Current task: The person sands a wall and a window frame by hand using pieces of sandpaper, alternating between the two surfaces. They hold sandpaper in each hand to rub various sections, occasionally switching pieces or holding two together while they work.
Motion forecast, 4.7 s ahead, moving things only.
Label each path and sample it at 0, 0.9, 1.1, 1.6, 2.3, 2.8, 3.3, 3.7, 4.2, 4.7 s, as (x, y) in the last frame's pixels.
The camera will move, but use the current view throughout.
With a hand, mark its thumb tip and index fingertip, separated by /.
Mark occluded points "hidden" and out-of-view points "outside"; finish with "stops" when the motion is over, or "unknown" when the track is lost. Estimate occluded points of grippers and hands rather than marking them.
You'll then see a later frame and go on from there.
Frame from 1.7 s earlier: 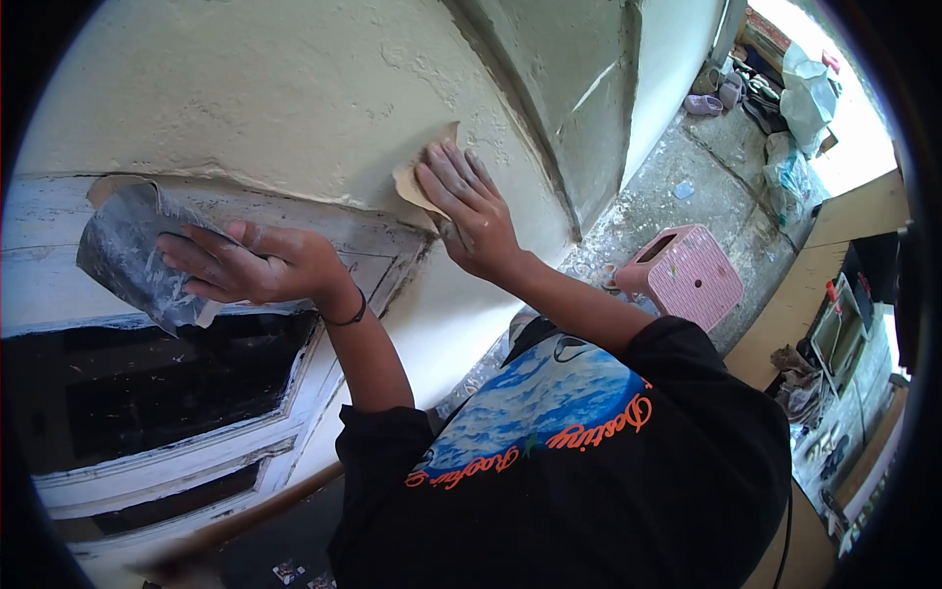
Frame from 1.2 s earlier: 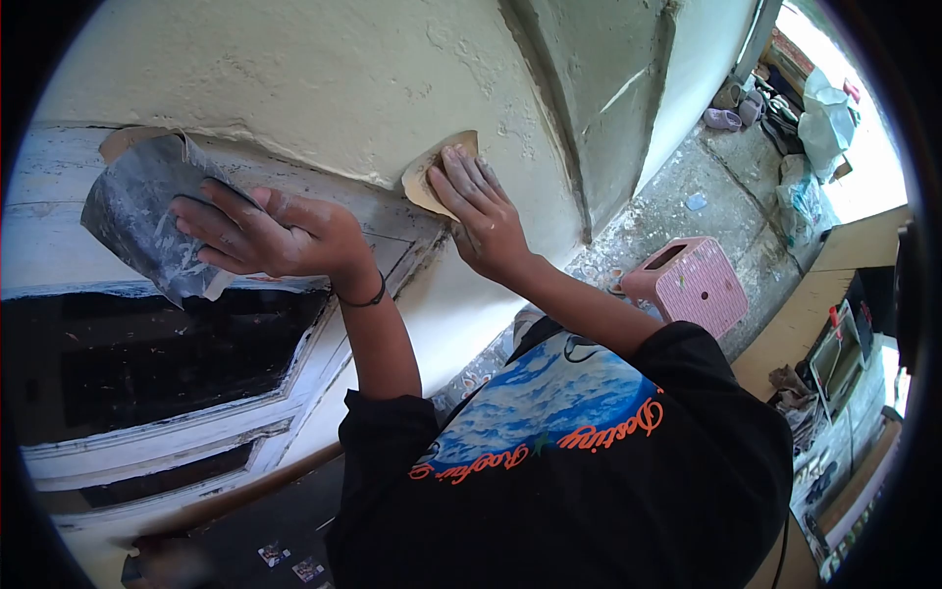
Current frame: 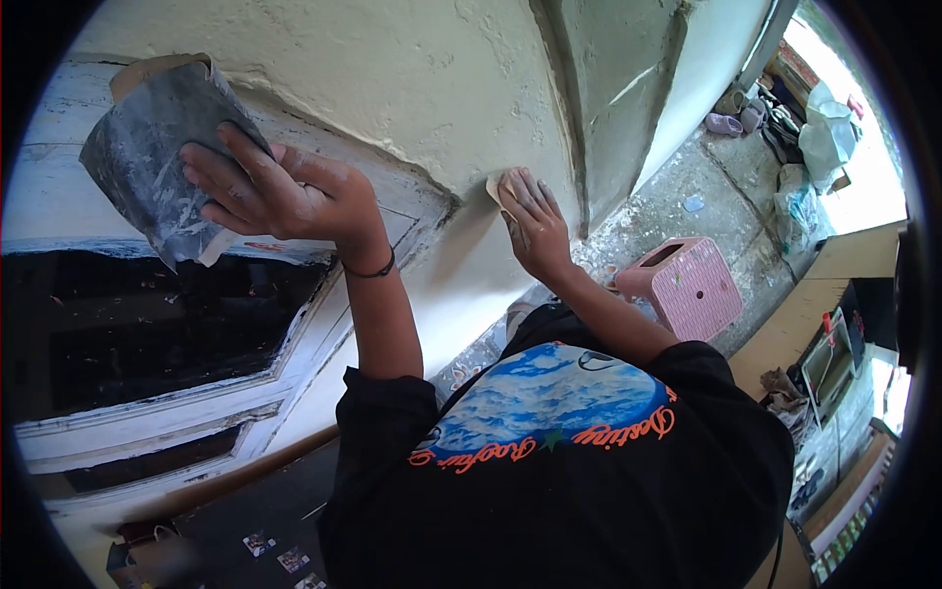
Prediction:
large dusty grey sandpaper sheet: (174, 159) (453, 236) (482, 252) (492, 237) (477, 234) (482, 238) (476, 237) (473, 219) (461, 216) (377, 270)
small tan-backed sandpaper piece: (508, 193) (550, 236) (544, 227) (565, 207) (582, 184) (566, 199) (540, 215) (519, 243) (516, 254) (505, 220)
left hand: (280, 145)/(220, 121) (404, 281)/(408, 241) (443, 278)/(454, 252) (457, 257)/(462, 234) (448, 254)/(457, 235) (452, 256)/(460, 236) (467, 259)/(428, 224) (480, 255)/(455, 226) (487, 259)/(467, 235) (376, 319)/(322, 302)
right hand: (510, 217)/(499, 182) (538, 225)/(536, 223) (545, 216)/(526, 212) (577, 204)/(551, 196) (627, 175)/(602, 161) (616, 182)/(590, 167) (584, 198)/(571, 192) (562, 218)/(548, 215) (580, 251)/(533, 219) (547, 220)/(520, 190)

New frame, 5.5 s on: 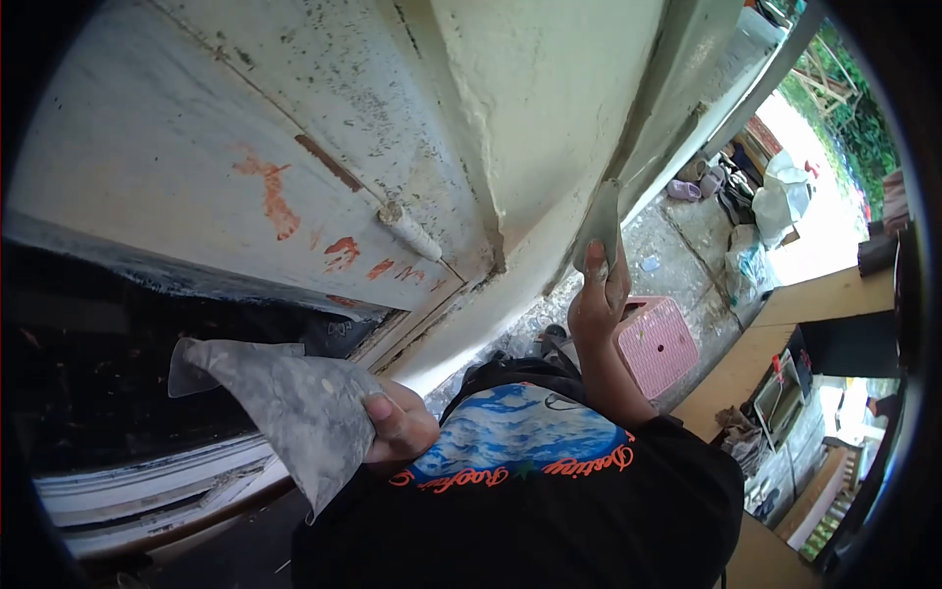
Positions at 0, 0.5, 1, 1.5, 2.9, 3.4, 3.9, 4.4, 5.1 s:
large dusty grey sandpaper sheet: (294, 409) (588, 282) (583, 250) (584, 242) (601, 242) (565, 306) (289, 499) (394, 266) (387, 275)
small tan-backed sandpaper piece: (599, 228) (660, 269) (638, 279) (635, 267) (652, 276) (613, 324) (796, 159) (625, 77) (606, 121)
left hand: (359, 405)/(317, 413) (512, 389)/(504, 366) unknown
right hand: (598, 243)/(604, 206) (619, 304)/(595, 284) (670, 238)/(641, 243) (666, 228)/(633, 234) (680, 253)/(652, 251) (633, 309)/(609, 303) (785, 237)/(794, 199) (595, 114)/(624, 56) (589, 152)/(602, 98)

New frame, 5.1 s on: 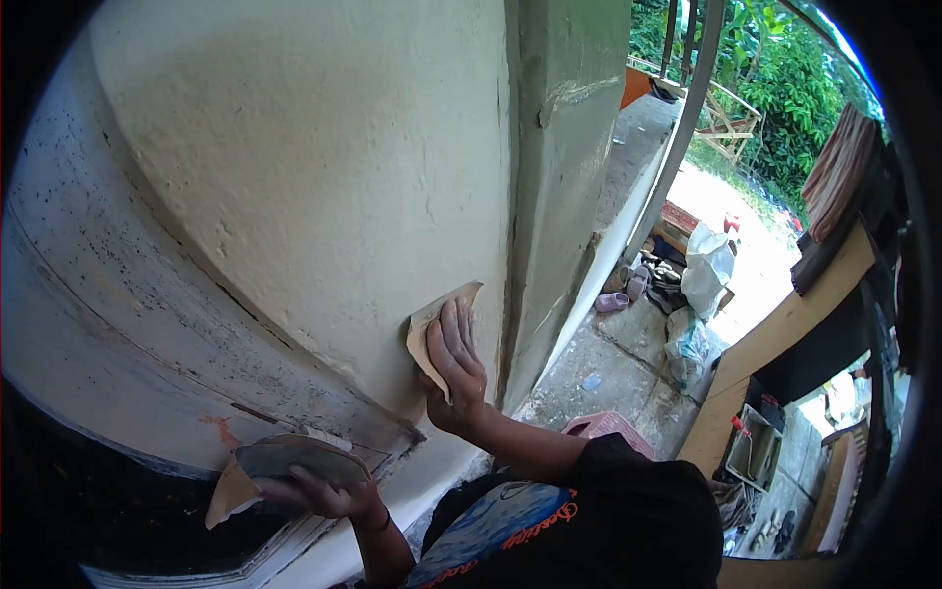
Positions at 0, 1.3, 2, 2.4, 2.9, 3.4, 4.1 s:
large dusty grey sandpaper sheet: (283, 468) hidden (284, 462) (285, 462) (285, 462) (284, 451) (281, 446)
small tan-backed sandpaper piece: (439, 328) (381, 319) (397, 234) (411, 213) (407, 278) (405, 325) (409, 254)
right hand: (430, 356)/(430, 311) (356, 350)/(342, 302) (364, 305)/(363, 235) (377, 290)/(374, 223) (381, 340)/(375, 289) (376, 357)/(368, 311) (370, 350)/(372, 280)

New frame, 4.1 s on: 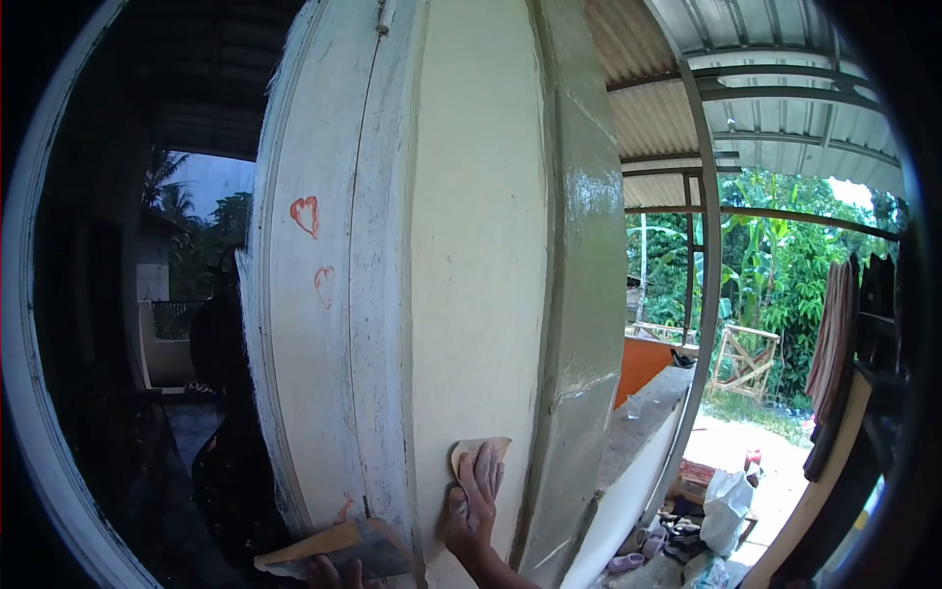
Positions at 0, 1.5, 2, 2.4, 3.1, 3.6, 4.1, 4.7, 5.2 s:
small tan-backed sandpaper piece: (478, 459) (481, 487) (486, 494) (487, 501) (471, 523) (475, 504) (470, 518) stops
right hand: (446, 499)/(456, 468) (460, 518)/(473, 488) (461, 522)/(475, 493) (463, 526)/(477, 499) (455, 540)/(462, 515) (458, 523)/(470, 498) (452, 534)/(460, 508) (453, 526)/(463, 500) (457, 525)/(472, 496)

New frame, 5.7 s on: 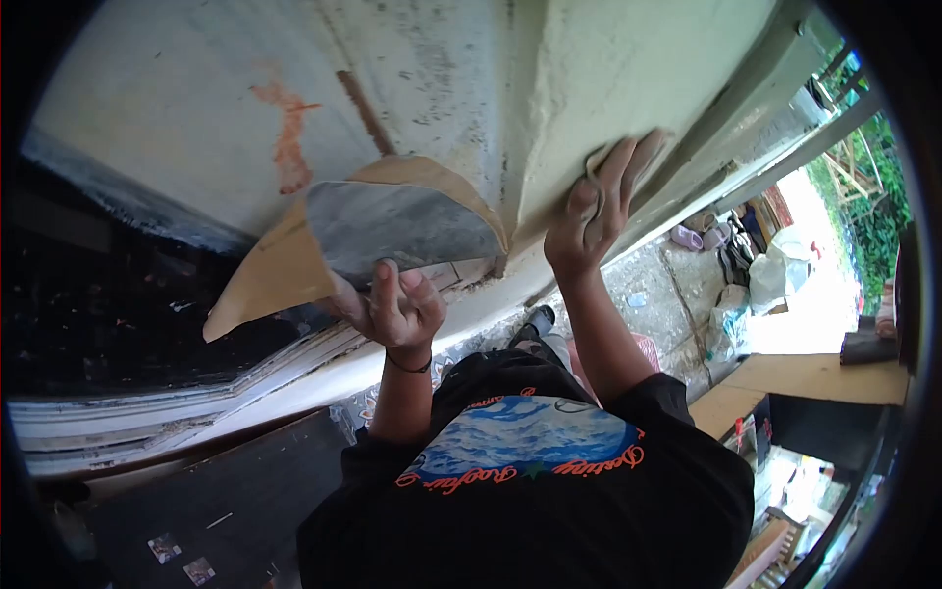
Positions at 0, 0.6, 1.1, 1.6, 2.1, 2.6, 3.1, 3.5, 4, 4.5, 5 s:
large dusty grey sandpaper sheet: (368, 239) (343, 246) (350, 252) (350, 250) (350, 248) (353, 254) (343, 252) (334, 256) (334, 281) (489, 210) (464, 220)
small tan-backed sandpaper piece: (620, 169) (667, 135) (661, 128) (604, 168) (592, 186) (612, 170) (676, 119) (615, 174) (626, 151) (603, 176) (587, 201)
right hand: (584, 182)/(611, 133) (624, 163)/(644, 110) (618, 167)/(627, 109) (566, 192)/(587, 147) (559, 202)/(575, 159) (575, 186)/(599, 133) (628, 140)/(667, 93) (578, 201)/(604, 147) (598, 201)/(635, 142) (580, 223)/(606, 168) (564, 237)/(585, 191)

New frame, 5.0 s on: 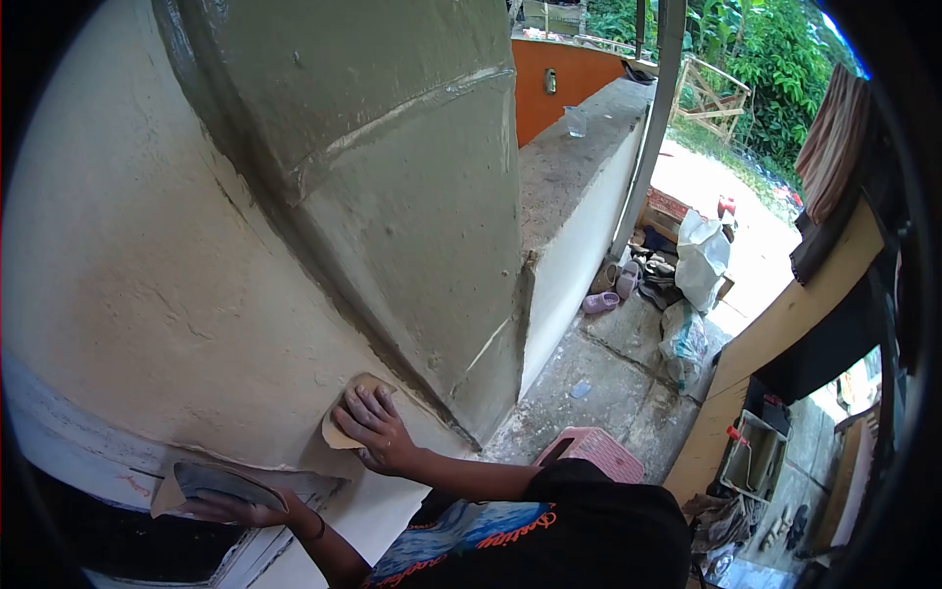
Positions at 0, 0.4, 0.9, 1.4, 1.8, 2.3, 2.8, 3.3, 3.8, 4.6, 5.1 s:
small tan-backed sandpaper piece: (355, 412) (353, 408) (367, 421) (365, 413) (362, 410) (350, 398) (338, 398) (346, 404) (365, 419) (383, 427) (362, 427)
right hand: (356, 444)/(339, 412) (355, 443)/(338, 405) (362, 447)/(341, 416) (362, 443)/(342, 409) (360, 443)/(339, 407) (347, 436)/(328, 395) (334, 441)/(315, 399) (344, 444)/(321, 411) (357, 448)/(337, 419) (371, 446)/(363, 415) (364, 452)/(342, 423)

